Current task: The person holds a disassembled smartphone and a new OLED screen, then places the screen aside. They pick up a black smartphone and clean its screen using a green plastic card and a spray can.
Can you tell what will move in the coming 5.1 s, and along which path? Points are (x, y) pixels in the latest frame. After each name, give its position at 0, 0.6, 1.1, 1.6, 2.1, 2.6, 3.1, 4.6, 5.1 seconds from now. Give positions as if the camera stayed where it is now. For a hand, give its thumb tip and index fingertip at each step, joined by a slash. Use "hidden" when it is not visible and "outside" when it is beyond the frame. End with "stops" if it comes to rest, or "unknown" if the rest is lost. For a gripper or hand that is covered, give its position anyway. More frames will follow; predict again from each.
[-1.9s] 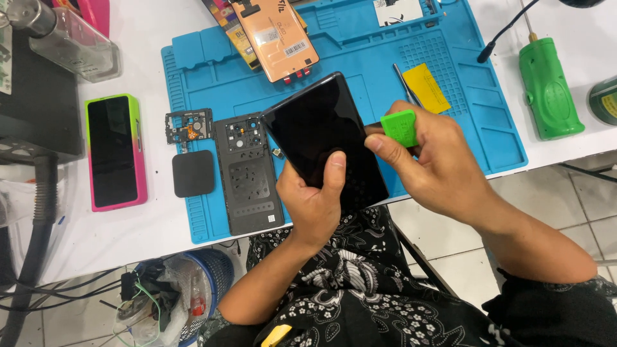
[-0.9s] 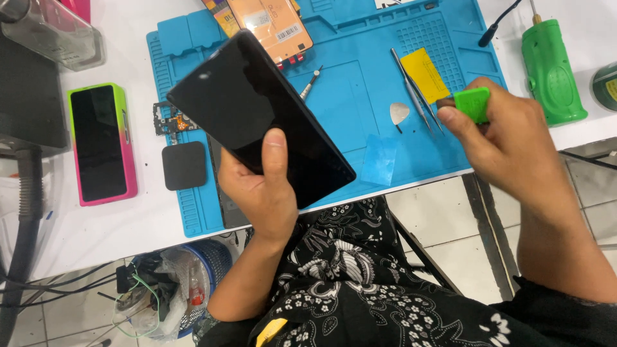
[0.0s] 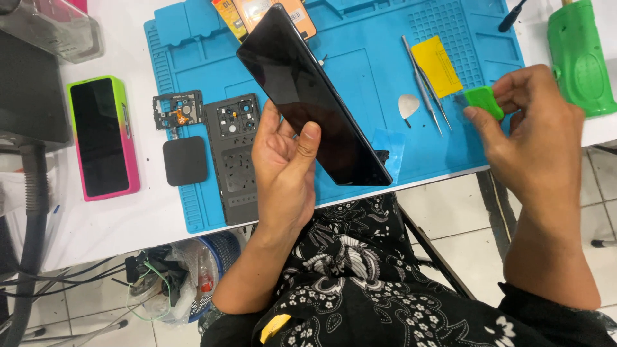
black smartphone: (314, 98) (316, 107) (302, 114) (305, 118) (292, 114) (285, 108) (276, 109) (288, 114) (273, 104)
green pry tool with metal blade: (481, 103) (406, 137) (396, 136) (392, 125) (376, 131) (318, 112) (314, 112) (331, 126) (343, 108)
thin blue plastic card: (389, 154) (389, 154) (389, 154) (389, 154) (389, 154) (389, 154) (384, 157) (457, 145) (398, 148)
left hand: (316, 125)/(293, 83) (344, 135)/(297, 93) (335, 138)/(275, 100) (336, 140)/(271, 102) (350, 128)/(282, 99) (301, 115)/(283, 90) (296, 115)/(268, 87) (308, 125)/(290, 93) (314, 112)/(262, 85)
right hand: (465, 111)/(501, 91) (389, 142)/(426, 114) (379, 139)/(416, 124) (375, 132)/(413, 112) (358, 148)/(392, 118) (405, 145)/(408, 126) (377, 171)/(401, 112) (412, 152)/(421, 141) (392, 145)/(384, 143)

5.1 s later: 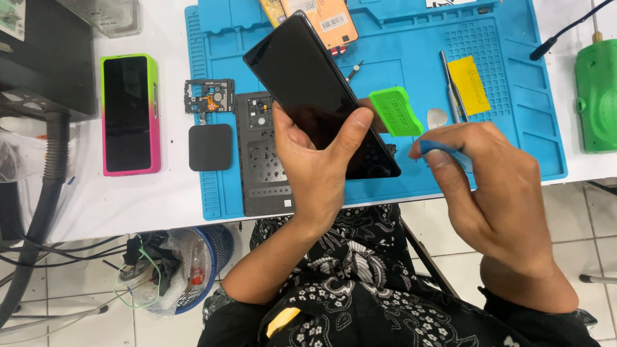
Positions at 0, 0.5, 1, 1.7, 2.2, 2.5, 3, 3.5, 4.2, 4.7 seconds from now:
green pry tool with metal blade: (392, 111) (405, 114) (408, 117) (409, 117) (411, 118) (411, 118) (413, 119) (414, 121) (417, 123) (409, 116)
thin blue plastic card: (445, 154) (423, 153) (419, 145) (415, 146) (414, 146) (415, 146) hidden hidden hidden hidden
left hand: (365, 111)/(313, 79) (374, 114)/(297, 75) (376, 119)/(291, 84) (378, 118)/(296, 83) (380, 118)/(304, 82) (380, 118)/(303, 82) (379, 120)/(297, 90) (383, 120)/(314, 92) (386, 123)/(309, 87) (374, 118)/(307, 81)
right hand: (434, 151)/(426, 149) (422, 141)/(409, 144) (407, 142)/(412, 145) (409, 138)/(417, 152) (408, 139)/(416, 150) (407, 139)/(413, 149) (405, 140)/(412, 149) (400, 139)/(409, 136) (395, 139)/(407, 142) (407, 145)/(418, 116)

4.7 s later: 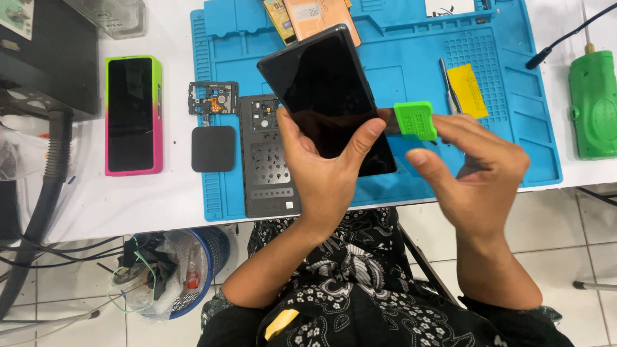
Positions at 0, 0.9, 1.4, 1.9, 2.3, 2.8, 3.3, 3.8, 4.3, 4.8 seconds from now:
black smartphone: (328, 102) (362, 107) (402, 115) (403, 119) (415, 125) (415, 131) (412, 135) (412, 124) (410, 127) (400, 131)
green pry tool with metal blade: (411, 120) (517, 119) stops
thin blue plastic card: hidden (441, 167) (460, 167) (461, 173) (471, 180) (487, 179) (474, 178) (467, 181) stops
left hand: (377, 121)/(312, 85) (383, 122)/(352, 85) (419, 124)/(393, 87) (425, 130)/(394, 94) (443, 136)/(411, 106) (439, 148)/(407, 99) (438, 150)/(409, 105) (440, 137)/(411, 113) (436, 140)/(406, 113) (430, 149)/(400, 118)
right hand: (408, 148)/(419, 120) (508, 106)/(533, 97) (444, 157)/(450, 171) (440, 160)/(447, 178) (453, 164)/(449, 178) (462, 165)/(458, 179) (451, 166)/(453, 185) (445, 165)/(446, 182) stops

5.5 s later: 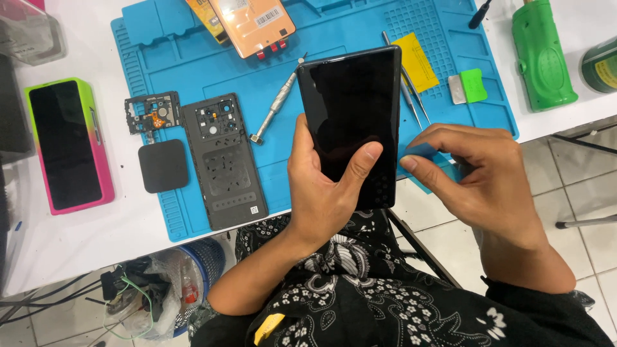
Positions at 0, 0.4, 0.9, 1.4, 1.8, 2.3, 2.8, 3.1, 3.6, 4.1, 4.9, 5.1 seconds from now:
black smartphone: (352, 128) (347, 127) (342, 126) (342, 128) (346, 134) (344, 134) (342, 133) (336, 130) (336, 126) (337, 130) (329, 131) (335, 135)
thin blue plastic card: (427, 164) (417, 169) (414, 164) (413, 164) (417, 160) (412, 159) (407, 166) (407, 168) (405, 165) (406, 161) (407, 163) (408, 172)
left hand: (374, 143)/(343, 107) (368, 143)/(338, 112) (367, 144)/(332, 100) (366, 147)/(332, 104) (369, 151)/(339, 105) (363, 147)/(337, 108) (362, 144)/(335, 114) (357, 145)/(327, 111) (359, 145)/(327, 104) (360, 149)/(331, 107) (353, 148)/(316, 103) (356, 153)/(324, 113)
right hand: (401, 157)/(413, 167) (395, 163)/(406, 172) (391, 155)/(402, 167) (387, 155)/(398, 169) (388, 156)/(402, 169) (385, 159)/(399, 171) (381, 162)/(418, 177) (383, 164)/(396, 175) (380, 158)/(391, 169) (380, 156)/(392, 169) (383, 155)/(393, 170) (381, 168)/(393, 177)

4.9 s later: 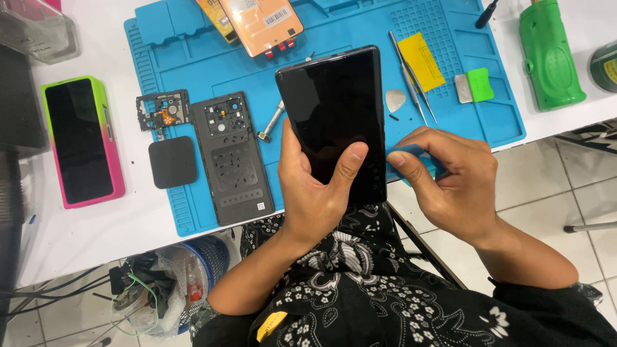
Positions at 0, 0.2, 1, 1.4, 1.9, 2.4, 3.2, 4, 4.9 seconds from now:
black smartphone: (336, 127) (343, 132) (344, 129) (341, 129) (340, 129) (339, 129) (347, 139) (329, 116) (336, 122)
thin blue plastic card: (414, 160) (414, 169) (410, 158) (408, 159) (405, 166) (407, 162) (414, 156) (408, 146) (402, 153)
left hand: (360, 144)/(323, 100) (363, 148)/(332, 110) (366, 151)/(334, 103) (361, 146)/(333, 107) (343, 133)/(333, 104) (350, 139)/(328, 97) (357, 147)/(342, 114) (343, 119)/(319, 83) (349, 125)/(327, 86)
right hand: (390, 152)/(399, 167) (387, 164)/(399, 174) (385, 153)/(400, 167) (391, 156)/(400, 170) (382, 162)/(392, 173) (385, 156)/(395, 170) (386, 156)/(399, 169) (388, 135)/(392, 148) (377, 139)/(388, 151)

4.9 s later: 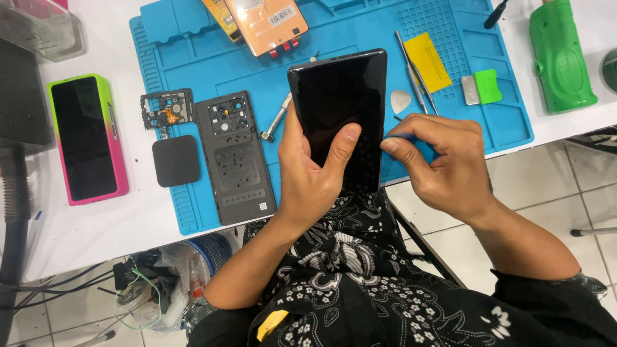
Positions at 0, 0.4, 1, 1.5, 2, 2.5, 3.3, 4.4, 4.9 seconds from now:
black smartphone: (339, 122) (338, 123) (334, 125) (337, 128) (324, 123) (329, 120) (343, 130) (328, 133) (320, 146)
thin blue plastic card: (407, 154) (410, 152) (404, 155) (405, 168) (403, 161) (407, 161) (415, 149) (412, 168) (406, 170)
left hand: (353, 125)/(331, 85) (350, 124)/(325, 80) (344, 122)/(324, 87) (344, 124)/(326, 91) (331, 120)/(311, 86) (339, 118)/(315, 85) (355, 132)/(337, 96) (331, 133)/(308, 95) (321, 153)/(305, 133)
right hand: (382, 140)/(392, 152) (386, 138)/(393, 151) (380, 150)/(391, 160) (380, 165)/(393, 171) (379, 166)/(386, 167) (384, 151)/(390, 159) (392, 139)/(400, 150) (386, 167)/(392, 169) (390, 169)/(395, 174)

